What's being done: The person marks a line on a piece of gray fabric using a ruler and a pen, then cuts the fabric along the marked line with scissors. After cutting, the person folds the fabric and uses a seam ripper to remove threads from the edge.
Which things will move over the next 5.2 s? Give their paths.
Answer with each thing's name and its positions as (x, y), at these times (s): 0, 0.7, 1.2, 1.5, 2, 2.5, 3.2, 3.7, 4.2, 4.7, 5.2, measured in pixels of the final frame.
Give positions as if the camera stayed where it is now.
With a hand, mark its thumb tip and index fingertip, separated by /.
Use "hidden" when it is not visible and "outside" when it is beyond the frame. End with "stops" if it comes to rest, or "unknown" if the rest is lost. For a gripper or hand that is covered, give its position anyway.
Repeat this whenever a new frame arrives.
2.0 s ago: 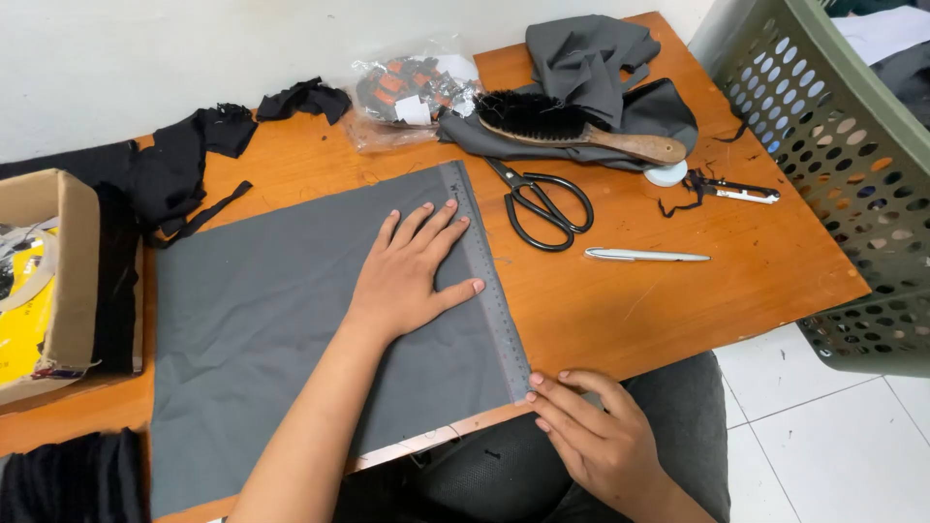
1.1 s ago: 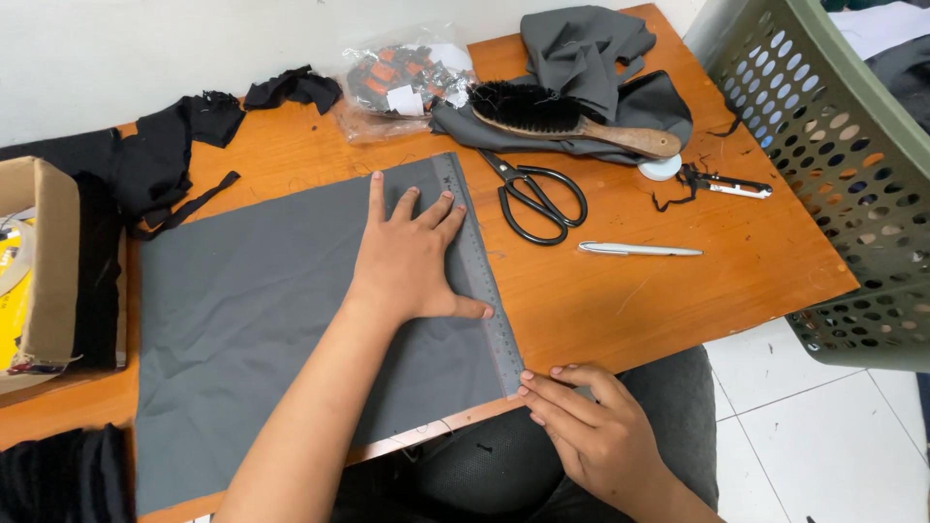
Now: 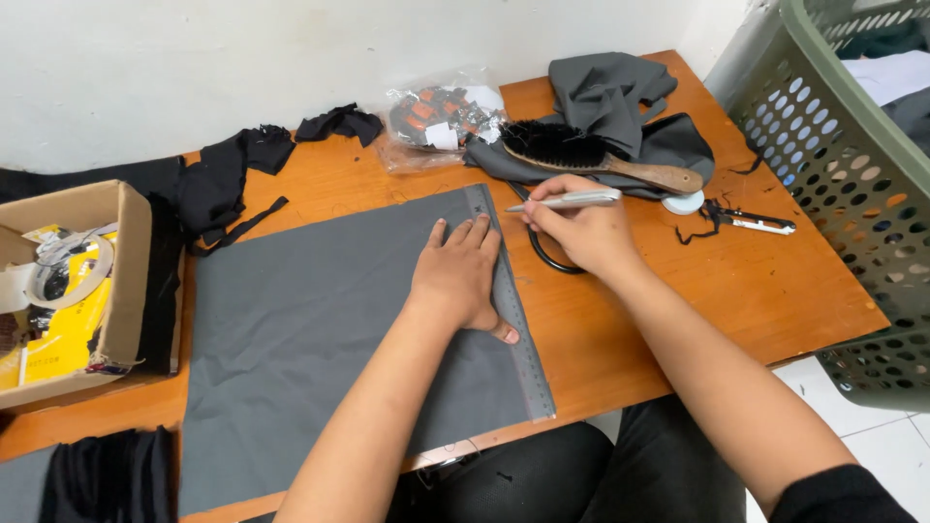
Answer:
silver pen: (567, 200) (518, 168) (520, 170) (523, 180) (513, 164) (504, 151) (508, 151) (527, 186) (525, 184) (534, 207) (532, 200)
right hand: (528, 211)/(535, 197) (493, 176)/(497, 174) (496, 181)/(501, 181) (500, 192)/(508, 197) (491, 177)/(502, 182) (482, 163)/(495, 170) (483, 160)/(494, 168) (496, 195)/(509, 201) (496, 195)/(509, 205) (504, 221)/(521, 235) (501, 210)/(518, 227)

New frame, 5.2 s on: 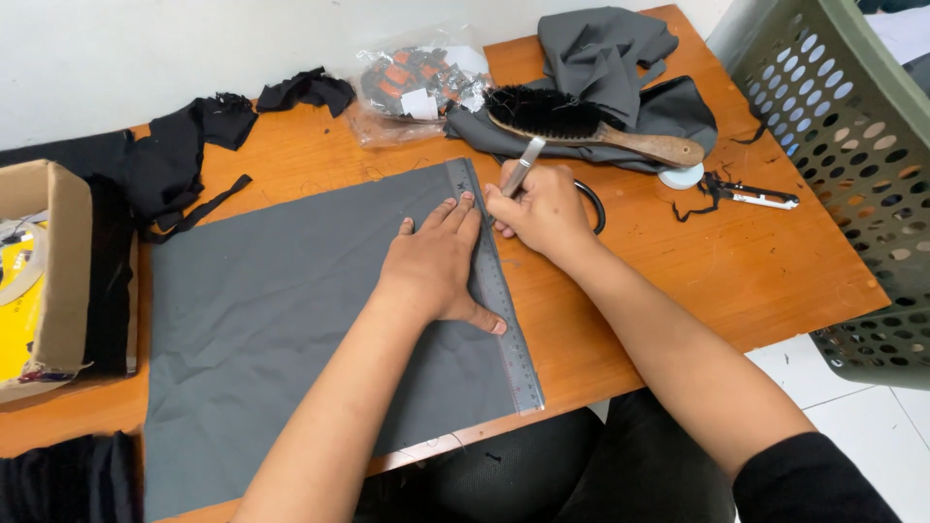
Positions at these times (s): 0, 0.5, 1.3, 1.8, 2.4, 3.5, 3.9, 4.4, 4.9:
clear plastic ruler: (494, 285) (492, 286) (492, 284) (487, 289) (519, 268) (541, 240) (539, 252) (504, 277) (476, 301)
silver pen: (517, 176) (483, 114) (503, 140) (480, 183) (494, 179) (510, 158) (508, 164) (477, 182) (481, 183)
left hand: (506, 337)/(476, 215) (504, 335)/(476, 214) (504, 335)/(468, 208) (502, 333)/(431, 202) (493, 312)/(451, 225) (412, 231)/(399, 178) (475, 268)/(439, 186) (431, 224)/(416, 166) (454, 242)/(428, 186)
right hand: (483, 186)/(503, 206) (460, 128)/(475, 145) (470, 138)/(471, 118) (456, 233)/(465, 182) (480, 206)/(490, 178) (495, 168)/(511, 156) (481, 179)/(504, 155) (476, 199)/(478, 173) (465, 191)/(474, 175)

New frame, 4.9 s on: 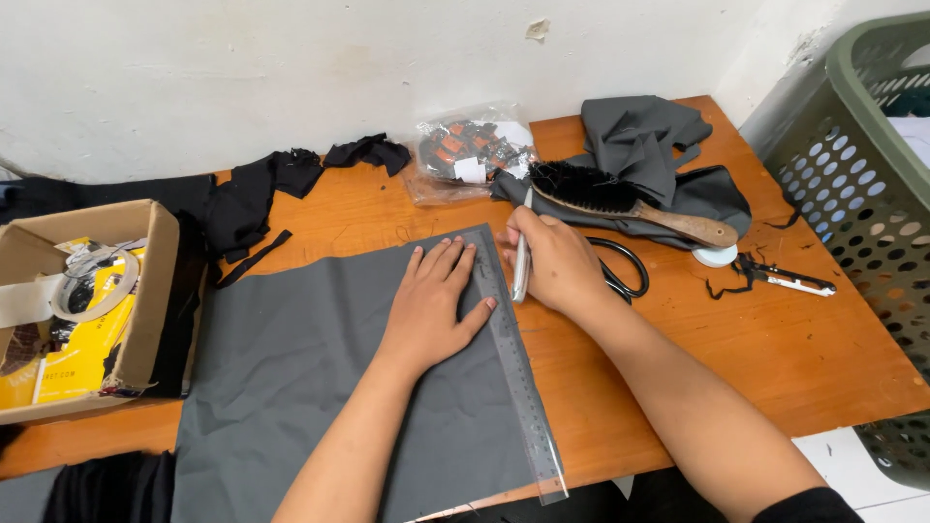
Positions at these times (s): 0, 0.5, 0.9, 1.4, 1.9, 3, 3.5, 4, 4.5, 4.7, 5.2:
left hand: (494, 302)/(473, 247) (495, 304)/(478, 249) (510, 321)/(481, 248) (509, 319)/(482, 248) (509, 316)/(481, 245) stops
right hand: (507, 255)/(517, 242) (501, 267)/(515, 246) (504, 268)/(516, 244) (506, 267)/(518, 247) (507, 263)/(517, 241) (509, 266)/(521, 248) (497, 285)/(518, 244) (513, 264)/(519, 240) (510, 269)/(514, 241) stops

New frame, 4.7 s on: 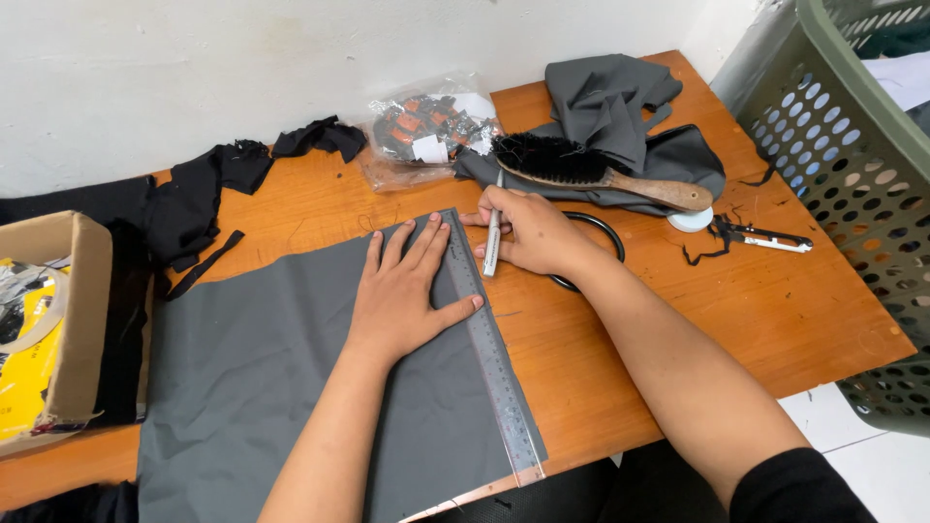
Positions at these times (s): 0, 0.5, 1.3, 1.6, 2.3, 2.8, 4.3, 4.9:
silver pen: (494, 227) (492, 224) (493, 222) (494, 223) (492, 224) (505, 221) (475, 241) (476, 241)
left hand: (480, 301)/(446, 227) (480, 296)/(444, 222) (477, 293)/(444, 228) (474, 296)/(445, 229) (476, 295)/(445, 229) (483, 302)/(448, 230) (481, 305)/(424, 216) (494, 452)/(474, 386)
right hand: (477, 253)/(484, 224) (479, 260)/(486, 217) (463, 273)/(480, 219) (468, 272)/(482, 221) (469, 279)/(481, 223) (471, 229)/(492, 218) (457, 275)/(470, 241) (454, 278)/(481, 245)

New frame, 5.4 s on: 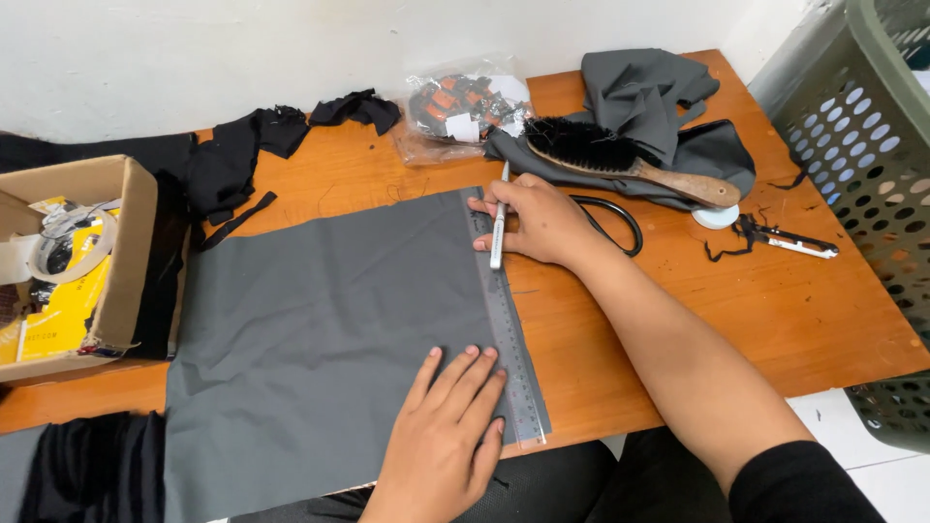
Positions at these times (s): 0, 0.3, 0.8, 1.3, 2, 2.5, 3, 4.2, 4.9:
silver pen: (500, 218) (500, 218) (500, 218) (501, 217) (501, 217) (508, 212) (516, 200) (507, 206) (512, 197)
left hand: (500, 420)/(505, 377) (509, 432)/(508, 403) (510, 435)/(509, 429) (509, 427)/(511, 427) (509, 427)/(517, 416) (514, 429)/(519, 417) (513, 428)/(521, 417) (450, 261)/(441, 243) (503, 264)/(472, 207)
right hand: (476, 248)/(504, 219) (475, 249)/(507, 218) (476, 249)/(503, 219) (476, 249)/(505, 220) (476, 249)/(503, 219) (525, 201)/(505, 211) (504, 192)/(510, 197) (485, 232)/(505, 197) (491, 224)/(507, 197)

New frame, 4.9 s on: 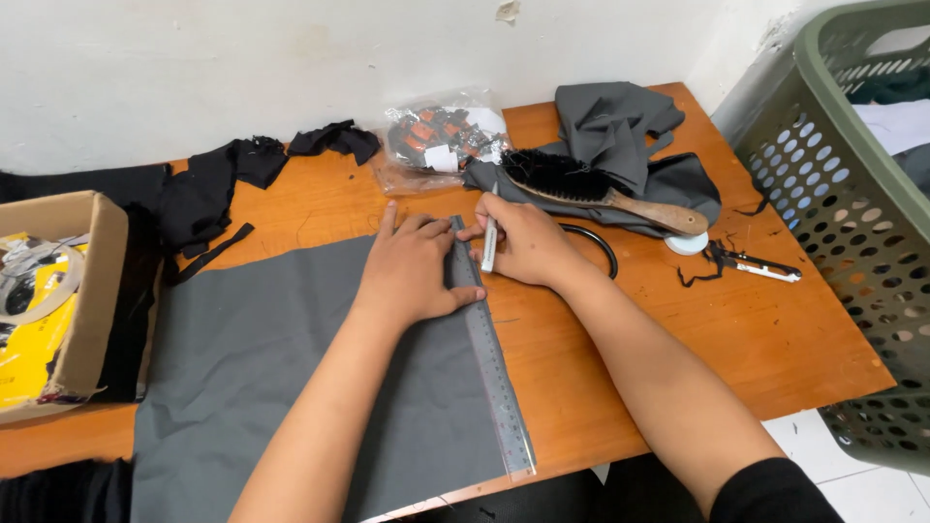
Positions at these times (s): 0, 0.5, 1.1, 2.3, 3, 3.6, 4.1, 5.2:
silver pen: (491, 230) (567, 197) (506, 179) (496, 182) (498, 197) (498, 190) (511, 193) (539, 501)
wooden brush with black bristles: (603, 192) (641, 181) stops
crumpled gray cloth: (616, 151) (636, 142) stops
left hand: (484, 296)/(452, 239) (484, 300)/(449, 231) (483, 302)/(453, 230) (481, 299)/(454, 228) (479, 298)/(452, 229) (480, 300)/(453, 229) (482, 299)/(453, 227) (479, 307)/(457, 296)
right hand: (471, 256)/(486, 230) (546, 169)/(522, 156) (471, 207)/(468, 207) (468, 218)/(473, 222) (469, 242)/(478, 247) (467, 230)/(472, 236) (460, 202)/(457, 200) (492, 488)/(521, 484)

